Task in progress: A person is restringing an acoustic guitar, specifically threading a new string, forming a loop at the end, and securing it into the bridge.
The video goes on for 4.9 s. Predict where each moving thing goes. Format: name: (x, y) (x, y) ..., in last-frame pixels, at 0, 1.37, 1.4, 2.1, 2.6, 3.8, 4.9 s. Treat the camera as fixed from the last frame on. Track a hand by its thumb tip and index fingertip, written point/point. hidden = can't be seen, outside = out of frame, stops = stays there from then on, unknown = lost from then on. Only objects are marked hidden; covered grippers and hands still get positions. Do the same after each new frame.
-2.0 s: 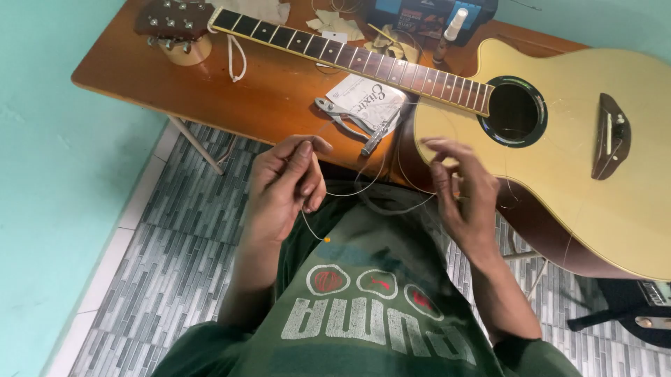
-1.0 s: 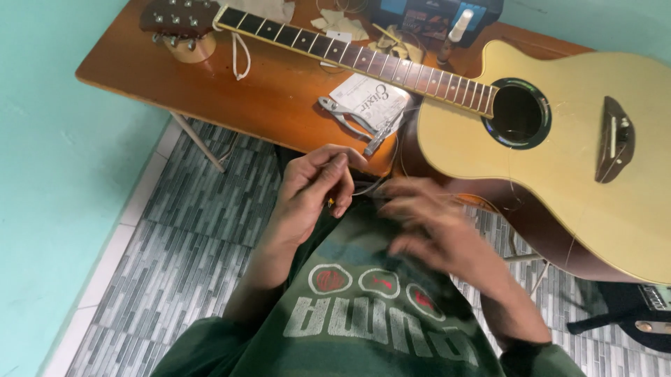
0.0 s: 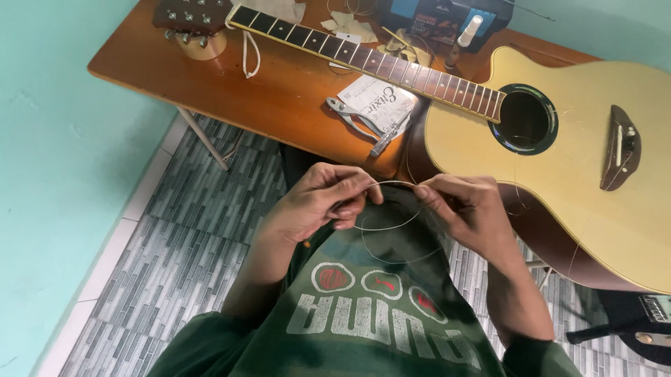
thin metal guitar string with orange ball end: (386, 205) (393, 192) (393, 193) (405, 191) (403, 188) (395, 211) (393, 212)
left hand: (367, 178)/(380, 197) (372, 163)/(392, 164) (372, 161)/(392, 162) (368, 174)/(371, 169) (390, 200)/(382, 187) (389, 186)/(394, 206) (390, 190)/(394, 208)
right hand: (418, 189)/(411, 201) (425, 173)/(408, 159) (424, 173)/(409, 158) (450, 167)/(426, 156) (434, 172)/(413, 161) (418, 174)/(411, 161) (415, 187)/(402, 180)

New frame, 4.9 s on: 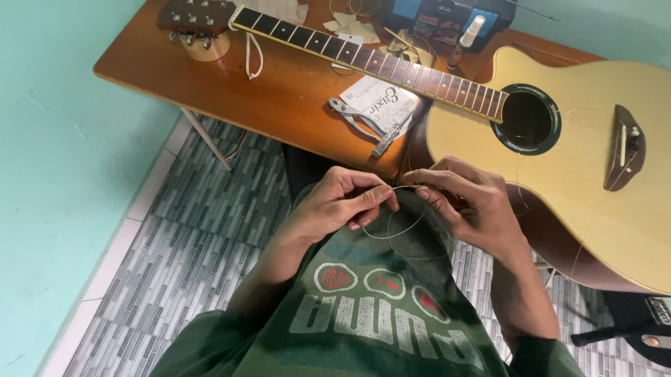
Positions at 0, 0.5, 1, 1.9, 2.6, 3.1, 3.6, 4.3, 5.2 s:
thin metal guitar string with orange ball end: (394, 212) (395, 211) (406, 206) (415, 201) (421, 194) (420, 195) (427, 196) (431, 193) (425, 197)
left hand: (391, 189)/(395, 208) (391, 190)/(395, 208) (390, 214)/(403, 206) (393, 219)/(388, 213) (387, 209)/(401, 195) (386, 201)/(388, 199) (383, 206)/(387, 209) (381, 214)/(386, 212) (390, 215)/(398, 203)
right hand: (416, 186)/(403, 180) (411, 193)/(401, 181) (425, 181)/(411, 177) (436, 173)/(425, 167) (446, 166)/(437, 157) (446, 170)/(433, 164) (452, 167)/(445, 160) (458, 161)/(451, 154) (446, 163)/(441, 155)

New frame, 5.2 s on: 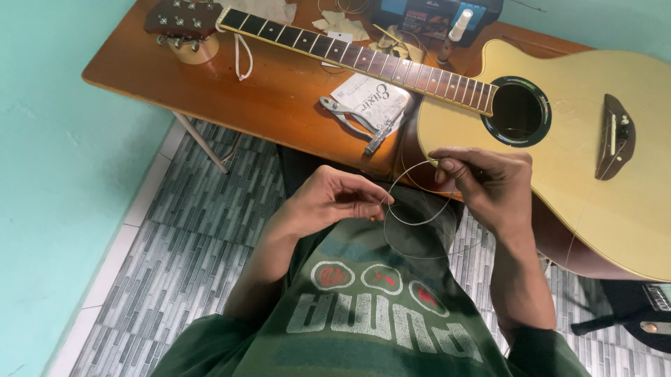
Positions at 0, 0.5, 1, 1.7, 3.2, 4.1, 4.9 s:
thin metal guitar string with orange ball end: (417, 193) (416, 193) (397, 170) (380, 194) (376, 207) (350, 199) (353, 195)
left hand: (383, 212)/(392, 200) (387, 217)/(398, 197) (376, 174)/(382, 146) (378, 202)/(373, 129) (385, 189)/(395, 182) (353, 154)/(360, 168) (348, 144)/(349, 174)
right hand: (437, 158)/(433, 150) (450, 160)/(429, 157) (424, 176)/(414, 169) (400, 199)/(387, 188) (410, 181)/(399, 176) (405, 198)/(377, 199) (389, 204)/(366, 211)

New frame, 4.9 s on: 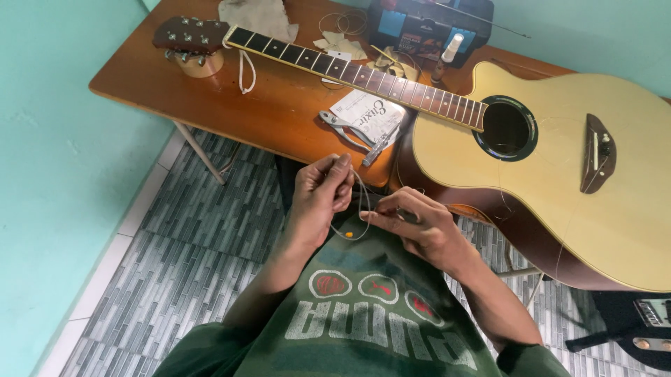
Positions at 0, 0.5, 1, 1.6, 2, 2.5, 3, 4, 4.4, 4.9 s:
thin metal guitar string with orange ball end: (351, 204) (366, 204) (348, 181) (367, 181) (365, 190) (387, 206) (356, 183) (338, 181) (290, 169) (343, 213)
left hand: (347, 156)/(348, 185) (358, 165)/(361, 190) (332, 152)/(340, 180) (362, 169)/(364, 200) (346, 159)/(352, 187) (367, 170)/(379, 183) (336, 157)/(349, 156) (317, 151)/(328, 164) (257, 149)/(268, 160) (353, 184)/(356, 196)
right hand: (386, 213)/(364, 220) (374, 218)/(367, 226) (387, 191)/(391, 168) (375, 187)/(362, 161) (416, 174)/(389, 146) (462, 148)/(392, 172) (424, 175)/(393, 194) (425, 293)/(413, 167) (485, 186)/(520, 143) (372, 205)/(363, 183)

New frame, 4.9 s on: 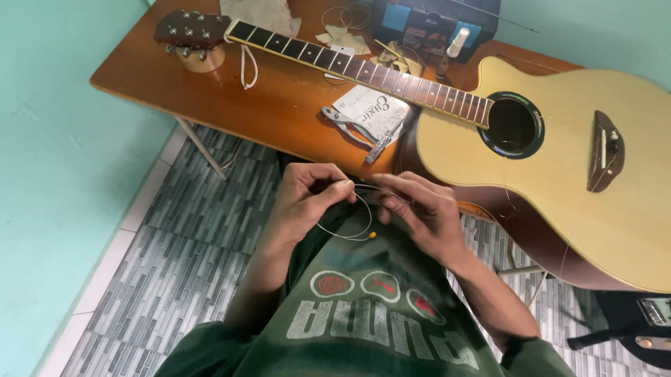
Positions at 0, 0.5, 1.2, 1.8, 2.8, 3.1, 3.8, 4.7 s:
thin metal guitar string with orange ball end: (346, 212) (356, 203) (378, 182) (346, 155) (375, 180) (369, 200) (380, 186) (381, 210)
left hand: (356, 182)/(359, 194) (348, 163)/(360, 176) (375, 186)/(376, 194) (339, 157)/(347, 172) (370, 178)/(377, 203) (360, 169)/(366, 195) (358, 157)/(371, 177) (380, 173)/(380, 185)
right hand: (375, 203)/(367, 181) (396, 199)/(372, 201) (383, 194)/(386, 177) (433, 186)/(430, 186) (396, 177)/(375, 165) (369, 219)/(375, 154) (406, 171)/(424, 124) (401, 184)/(391, 136)

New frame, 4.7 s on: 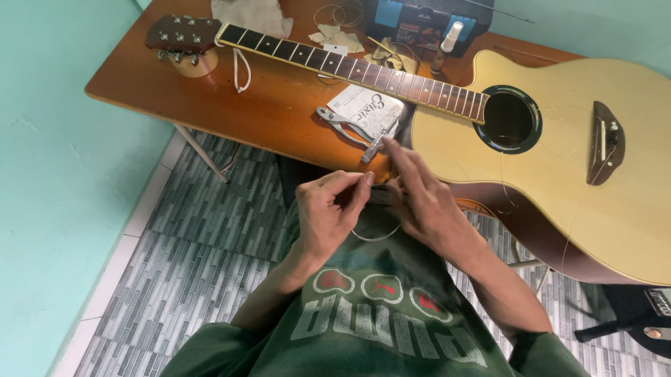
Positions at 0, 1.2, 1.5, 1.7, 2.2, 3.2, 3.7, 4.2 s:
thin metal guitar string with orange ball end: (375, 213) (381, 200) (379, 202) (379, 205) (368, 199) (350, 180) (339, 172) (363, 192)
left hand: (373, 175)/(373, 187) (375, 190)/(383, 177) (372, 181)/(379, 165) (374, 188)/(376, 179) (361, 176)/(361, 168) (326, 159)/(327, 154) (307, 146)/(311, 144) (334, 160)/(337, 157)
right hand: (395, 185)/(382, 137) (433, 159)/(378, 160) (419, 162)/(373, 159) (423, 161)/(377, 155) (395, 176)/(385, 151) (403, 213)/(392, 203) (455, 186)/(445, 180) (434, 161)/(438, 154)

